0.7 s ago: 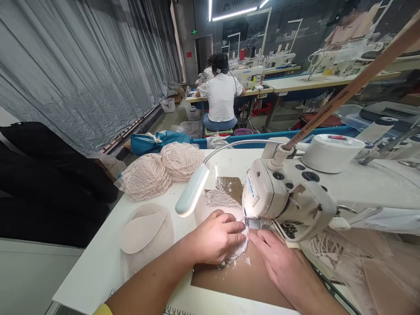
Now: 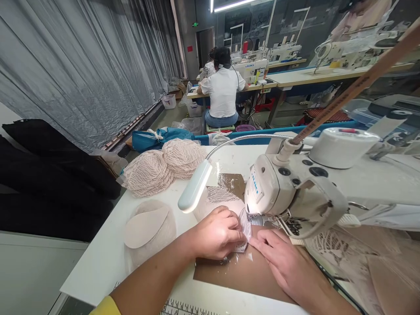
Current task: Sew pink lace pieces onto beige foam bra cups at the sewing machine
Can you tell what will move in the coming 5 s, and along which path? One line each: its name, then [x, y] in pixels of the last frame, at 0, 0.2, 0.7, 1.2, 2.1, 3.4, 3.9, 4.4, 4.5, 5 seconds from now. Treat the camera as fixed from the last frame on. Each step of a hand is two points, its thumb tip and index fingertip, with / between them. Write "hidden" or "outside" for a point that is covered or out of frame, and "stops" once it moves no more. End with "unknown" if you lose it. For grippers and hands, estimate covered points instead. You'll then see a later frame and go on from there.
beige foam bra cup with pink lace: [223, 214] [223, 215] [221, 214] [220, 213] [219, 212] [212, 206] [199, 208] stops
beige bra cup with oval pad and lace: [150, 233] [150, 233] [150, 233] [150, 233] [150, 233] [150, 233] [150, 233] [188, 297] [223, 297] [244, 272]
left hand: [241, 244]/[246, 241] [237, 243]/[245, 241] [237, 241]/[247, 237] [242, 238]/[250, 228] [248, 245]/[245, 239] [233, 218]/[236, 207] [200, 212]/[191, 194] [185, 264]/[182, 257] [215, 274]/[215, 257] [230, 223]/[235, 217]
right hand: [271, 251]/[246, 240] [273, 252]/[248, 244] [271, 250]/[245, 236] [273, 248]/[248, 233] [258, 235]/[248, 234] [262, 239]/[250, 225] unknown

